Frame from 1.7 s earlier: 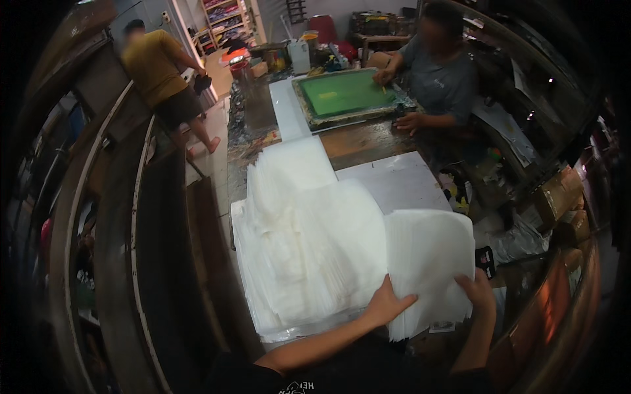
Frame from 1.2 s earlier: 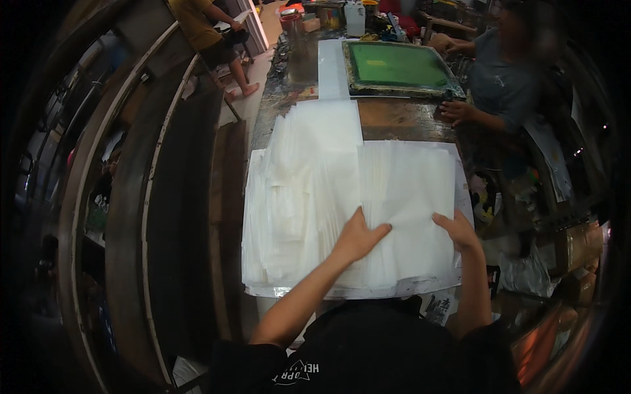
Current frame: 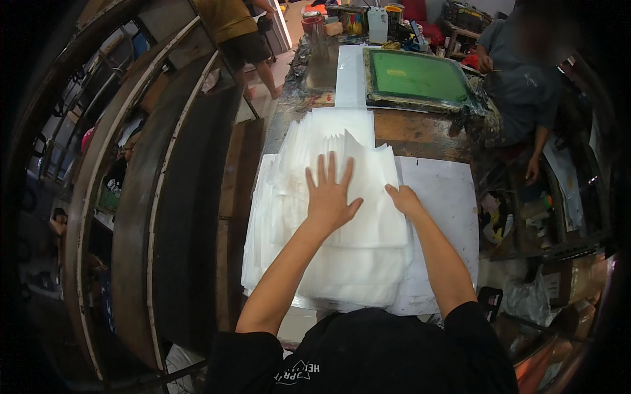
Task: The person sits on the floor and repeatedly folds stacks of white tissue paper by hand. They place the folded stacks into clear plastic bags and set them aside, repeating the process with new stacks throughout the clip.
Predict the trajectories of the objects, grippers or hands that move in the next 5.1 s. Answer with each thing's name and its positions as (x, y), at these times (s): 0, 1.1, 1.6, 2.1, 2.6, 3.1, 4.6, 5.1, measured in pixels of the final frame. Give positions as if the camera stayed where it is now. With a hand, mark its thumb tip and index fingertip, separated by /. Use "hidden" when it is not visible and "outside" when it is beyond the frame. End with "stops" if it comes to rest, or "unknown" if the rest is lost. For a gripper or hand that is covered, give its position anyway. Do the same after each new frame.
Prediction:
left hand: (359, 198)/(347, 162) (345, 196)/(340, 179) (347, 182)/(342, 158) (340, 205)/(310, 176) (337, 223)/(312, 192) (331, 251)/(333, 214) (366, 277)/(364, 257) (350, 277)/(345, 254)
right hand: (386, 186)/(394, 196) (398, 203)/(406, 190) (389, 208)/(401, 190) (380, 212)/(393, 192) (374, 216)/(385, 192) (373, 221)/(383, 196) (369, 221)/(364, 213) (379, 248)/(369, 236)

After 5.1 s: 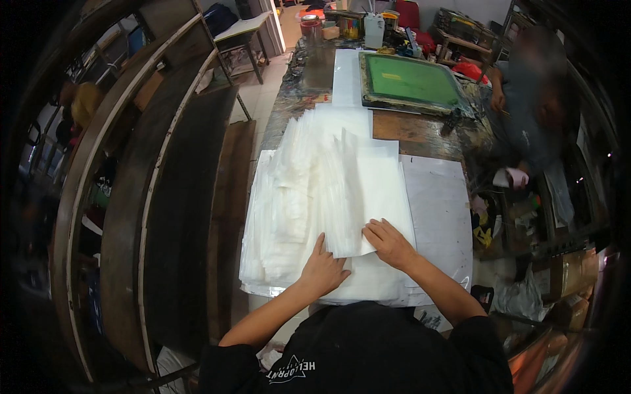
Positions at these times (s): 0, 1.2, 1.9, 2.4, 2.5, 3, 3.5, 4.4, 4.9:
stack of white sheets: (367, 197) (369, 192) (371, 187) stops
left hand: (349, 271)/(344, 249) (344, 168)/(324, 141) (341, 148)/(321, 136) (355, 155)/(341, 130) (363, 173)/(354, 148) (352, 176)/(342, 153) (363, 210)/(357, 181) (360, 216)/(359, 184) (351, 230)/(357, 197)
right hand: (378, 242)/(368, 230) (372, 233)/(377, 216) (359, 218)/(363, 194) (346, 223)/(351, 193) (349, 222)/(355, 191) (360, 215)/(379, 194) (377, 202)/(390, 183) (373, 206)/(388, 183) (392, 301)/(403, 295)

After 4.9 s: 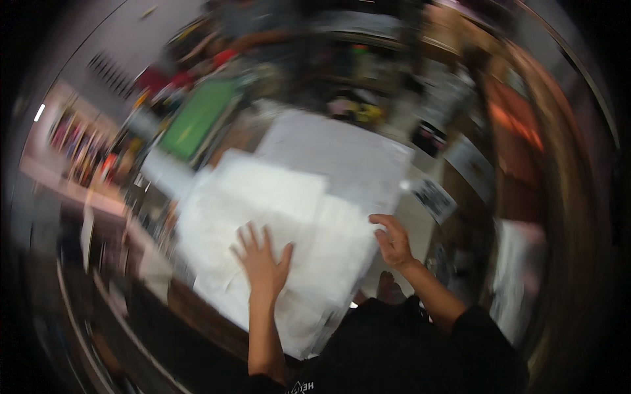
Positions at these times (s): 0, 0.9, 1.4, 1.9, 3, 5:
stack of white sheets: (515, 271) (515, 271) (511, 255) (519, 247) (479, 260) (380, 282)
clear plastic bag: (515, 271) (515, 271) (511, 255) (519, 247) (478, 260) (381, 282)
left hand: (291, 247)/(263, 229) (423, 342)/(431, 323) (393, 339)/(404, 320) (401, 341)/(400, 327) (458, 269)/(454, 268) (370, 273)/(363, 266)
right hand: (376, 232)/(374, 218) (486, 338)/(495, 330) (499, 264)/(520, 253) (513, 248)/(527, 242) (449, 290)/(454, 280) (408, 281)/(407, 281)

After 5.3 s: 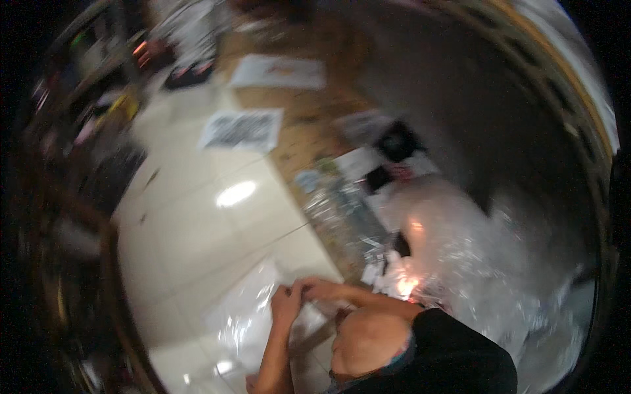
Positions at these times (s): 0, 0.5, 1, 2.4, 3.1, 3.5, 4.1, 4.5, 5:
stack of white sheets: (258, 315) (263, 317) (259, 311) (282, 267) (278, 276) stops
clear plastic bag: (258, 315) (260, 317) (263, 309) (137, 332) (217, 307) (305, 206) (343, 208) (286, 199) (187, 349)
left hand: (293, 283)/(285, 293) (293, 291)/(297, 300) (292, 298)/(291, 308) (85, 347)/(84, 332) (120, 304)/(131, 305) (155, 279)/(158, 272) (197, 250)/(202, 249) (184, 240)/(210, 240) outside/(205, 390)
right hand: (295, 300)/(287, 298) (299, 301)/(294, 304) (305, 273)/(312, 269) (309, 266)/(312, 262) (266, 283)/(252, 262) (350, 199)/(348, 191) (368, 207)/(372, 193) (348, 152)/(332, 116) (181, 291)/(170, 273)

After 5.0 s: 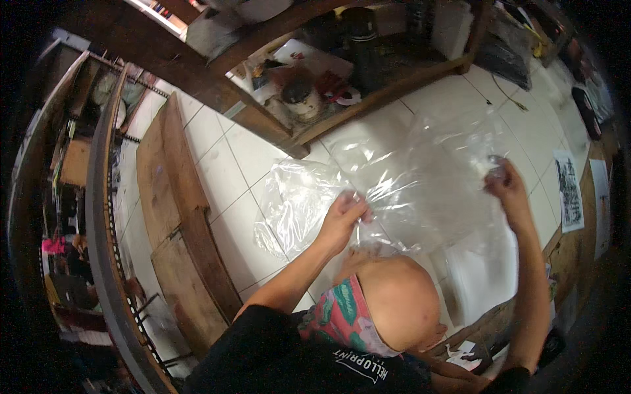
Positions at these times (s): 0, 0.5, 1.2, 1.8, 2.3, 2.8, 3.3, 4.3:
stack of white sheets: (483, 276) (483, 276) (483, 276) (483, 276) (483, 276) (483, 276) (479, 264) (476, 263)
clear plastic bag: (419, 182) (391, 192) (394, 197) (409, 169) (301, 185) (333, 203) stops
left hand: (363, 204)/(363, 200) (273, 237)/(274, 233) (268, 234)/(263, 229) (286, 198)/(268, 178) (255, 195)/(263, 198) (288, 173)/(286, 164) (457, 250)/(431, 227) (460, 274)/(439, 266)
right hand: (488, 180)/(491, 162) (435, 204)/(460, 188) (441, 203)/(447, 180) (400, 183)/(394, 177) (448, 177)/(450, 156) (494, 289)/(513, 286) (494, 257)/(511, 239) (493, 255)/(504, 243)

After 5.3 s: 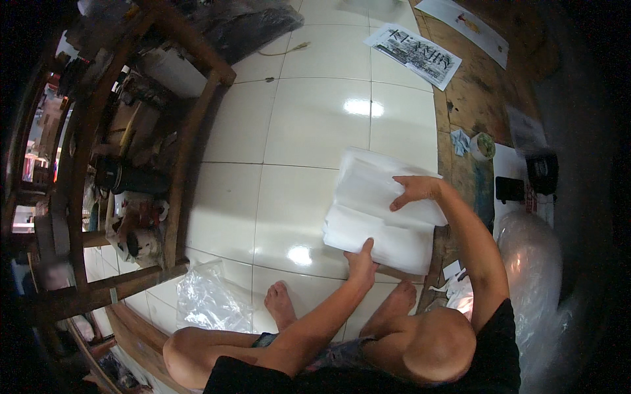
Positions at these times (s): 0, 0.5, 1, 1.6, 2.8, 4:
stack of white sheets: (383, 212) (383, 211) (383, 211) (386, 213) (383, 211) (410, 178)
left hand: (373, 239)/(351, 240) (373, 239)/(353, 240) (372, 239)/(355, 240) (373, 239)/(354, 240) (373, 238)/(356, 239) (334, 209)/(347, 198)
right hand: (394, 211)/(396, 178) (396, 222)/(393, 188) (399, 221)/(396, 192) (405, 215)/(399, 192) (405, 211)/(407, 192) (465, 212)/(462, 179)

